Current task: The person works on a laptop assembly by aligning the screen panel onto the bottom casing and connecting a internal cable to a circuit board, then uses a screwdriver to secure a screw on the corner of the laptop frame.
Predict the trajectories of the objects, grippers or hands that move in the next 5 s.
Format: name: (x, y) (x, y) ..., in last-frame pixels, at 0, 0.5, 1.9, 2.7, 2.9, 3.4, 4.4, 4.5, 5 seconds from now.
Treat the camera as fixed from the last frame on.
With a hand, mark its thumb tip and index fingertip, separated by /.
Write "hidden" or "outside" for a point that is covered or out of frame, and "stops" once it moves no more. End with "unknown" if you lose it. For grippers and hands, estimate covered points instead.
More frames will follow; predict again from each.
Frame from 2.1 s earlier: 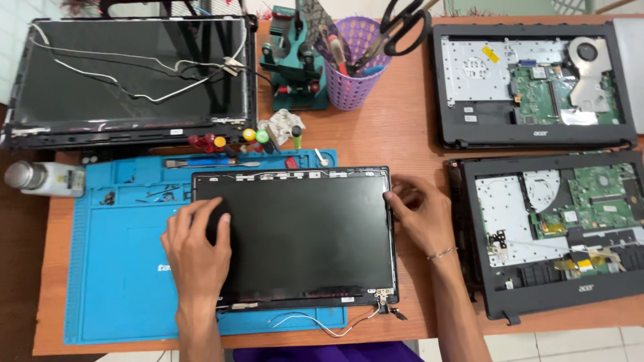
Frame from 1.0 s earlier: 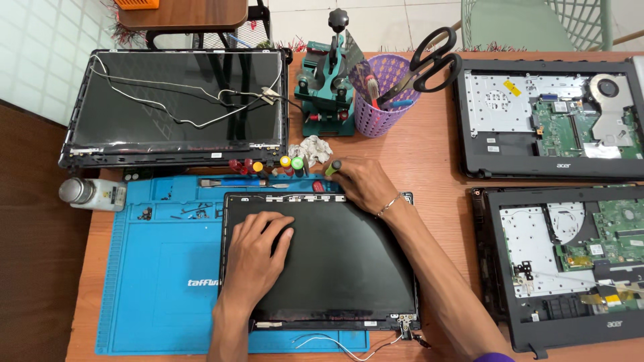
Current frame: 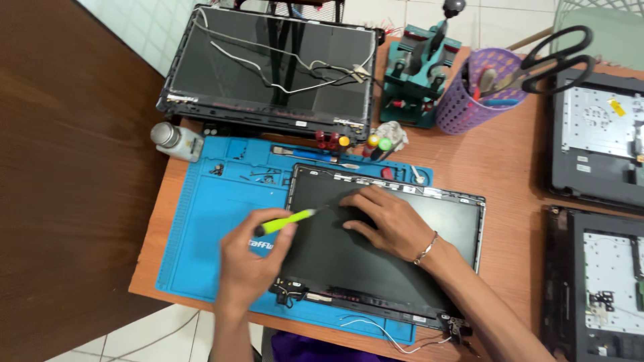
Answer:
lime green precision screwdriver: (296, 217) (270, 222) (360, 218) (262, 216) (233, 216) (224, 214) stops
left hand: (290, 226)/(284, 214) (262, 230)/(264, 219) (343, 226)/(344, 219) (256, 224)/(262, 220) (229, 226)/(227, 221) (219, 225)/(222, 222) stops
right hand: (347, 227)/(346, 205) (491, 231)/(498, 216) (481, 268)/(492, 232) (437, 259)/(455, 216) (349, 251)/(348, 211) (286, 196)/(279, 169) (284, 171)/(278, 132) (283, 172)/(278, 132) (302, 178)/(276, 146)

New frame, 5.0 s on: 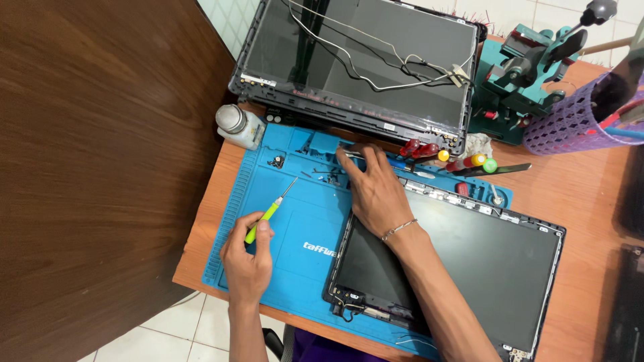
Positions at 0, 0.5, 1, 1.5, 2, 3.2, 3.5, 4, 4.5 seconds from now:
lime green precision screwdriver: (272, 210) (272, 210) (271, 208) (273, 207) (272, 209) (274, 208) (273, 208) (272, 210) (349, 248)
left hand: (266, 223)/(265, 218) (266, 223)/(265, 217) (265, 221)/(264, 215) (266, 220)/(265, 215) (267, 221)/(266, 216) (267, 222)/(265, 216) (266, 221)/(264, 216) (267, 222)/(264, 215) (334, 253)/(334, 244)
right hand: (360, 186)/(339, 148) (351, 185)/(337, 160) (344, 189)/(343, 176) (342, 188)/(338, 177) (340, 187)/(337, 180) (346, 187)/(344, 181) (342, 187)/(342, 180) (348, 204)/(351, 197) (403, 247)/(411, 238)

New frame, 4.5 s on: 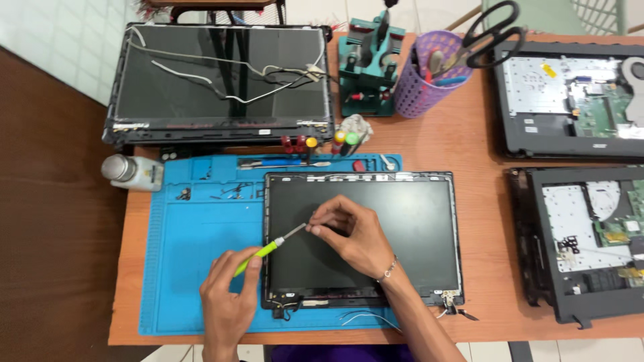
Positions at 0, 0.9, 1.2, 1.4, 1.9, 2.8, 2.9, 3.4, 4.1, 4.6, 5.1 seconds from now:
lime green precision screwdriver: (270, 248) (329, 249) (328, 250) (327, 253) (309, 263) (292, 270) (291, 269) (292, 264) (292, 263) (293, 259) (295, 259)
tiny screw: (307, 225) (365, 234) (365, 237) (364, 241) (345, 251) (324, 258) (324, 257) (326, 254) (329, 253) (333, 246) (334, 248)
left hand: (257, 258)/(255, 249) (318, 255)/(317, 247) (317, 256)/(315, 247) (314, 260)/(313, 249) (297, 268)/(295, 257) (281, 277)/(279, 265) (282, 277)/(279, 265) (283, 272)/(281, 259) (285, 270)/(282, 258) stops
right hand: (315, 230)/(318, 219) (370, 237)/(375, 225) (371, 239)/(373, 228) (369, 244)/(370, 233) (350, 253)/(348, 241) (330, 259)/(328, 247) (330, 259)/(328, 247) (332, 256)/(329, 245) (334, 258)/(332, 248) (334, 254)/(333, 240) (335, 252)/(334, 245)

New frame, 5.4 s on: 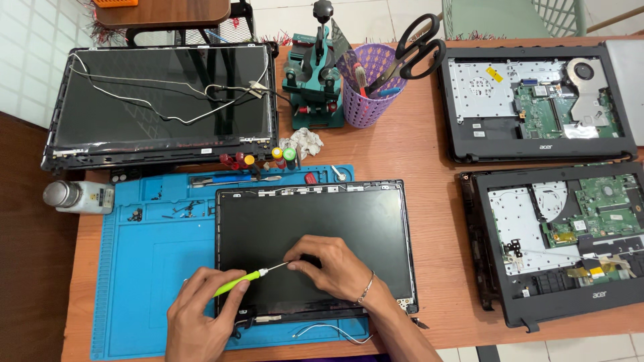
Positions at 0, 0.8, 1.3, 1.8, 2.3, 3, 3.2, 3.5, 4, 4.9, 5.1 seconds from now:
left hand: (244, 285)/(241, 273) (243, 284)/(239, 273) (242, 285)/(238, 274) (242, 286)/(237, 276) (243, 286)/(237, 276) (242, 287)/(237, 276) (242, 286)/(237, 276) (242, 286)/(238, 275) (239, 289)/(236, 278) (236, 289)/(231, 277) (233, 289)/(229, 277)
right hand: (290, 267)/(289, 259) (286, 269)/(287, 261) (289, 268)/(286, 261) (289, 268)/(286, 262) (288, 268)/(286, 262) (289, 268)/(282, 262) (288, 269)/(281, 263) (288, 269)/(283, 262) (288, 269)/(285, 260) (289, 273)/(287, 256) (307, 274)/(306, 252)

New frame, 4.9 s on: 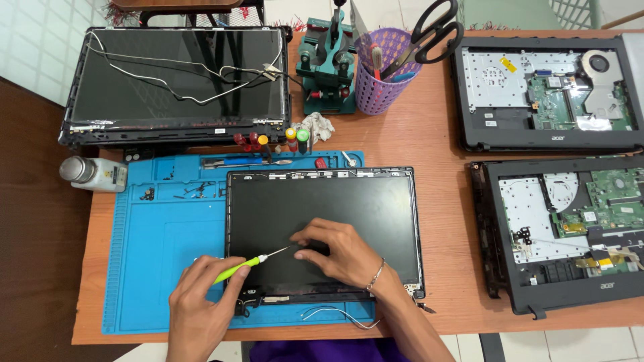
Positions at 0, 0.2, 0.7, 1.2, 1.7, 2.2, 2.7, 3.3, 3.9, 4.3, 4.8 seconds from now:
lime green precision screwdriver: (251, 262) (248, 263) (261, 261) (252, 258) (238, 256) (219, 258) (219, 259) (222, 259) (343, 276) (361, 232) (382, 173)
tiny screw: (288, 247) (286, 248) (304, 246) (285, 235) (265, 230) (241, 234) (243, 233) (246, 232) (384, 279) (403, 230) (415, 177)
left hand: (243, 270)/(239, 259) (241, 270)/(236, 259) (253, 263)/(245, 264) (240, 256)/(250, 259) (225, 257)/(235, 258) (205, 260)/(216, 264) (205, 259)/(217, 262) (208, 259)/(219, 265) (336, 276)/(328, 271) (357, 236)/(347, 230) (383, 174)/(376, 168)
right hand: (296, 256)/(294, 240) (315, 257)/(313, 236) (411, 257)/(422, 230) (421, 273)/(426, 244) (424, 279)/(426, 246) (431, 315)/(427, 295) (432, 312)/(428, 298) (431, 312)/(429, 299) (422, 313)/(418, 288) (441, 291)/(427, 266) (416, 169)/(405, 165)

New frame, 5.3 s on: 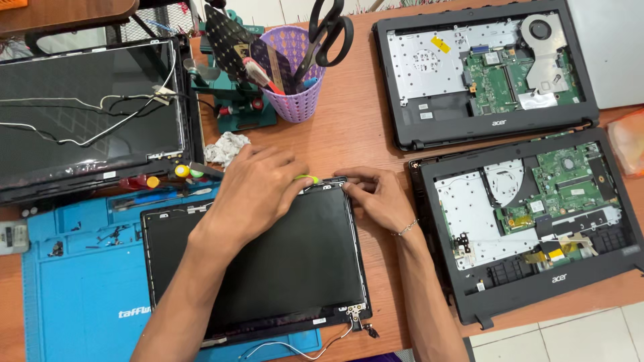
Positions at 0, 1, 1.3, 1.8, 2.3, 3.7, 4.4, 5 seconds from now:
left hand: (309, 183)/(302, 176) (335, 189)/(343, 179) (332, 184)/(335, 176) (349, 186)/(349, 176) (336, 191)/(339, 183) (338, 185)/(338, 173) stops
right hand: (346, 187)/(338, 176) (347, 188)/(343, 191) (349, 189)/(342, 189) (351, 194)/(350, 198) (350, 192)/(345, 188) (349, 193)/(345, 191) (347, 189)/(343, 185) (349, 191)/(349, 192)

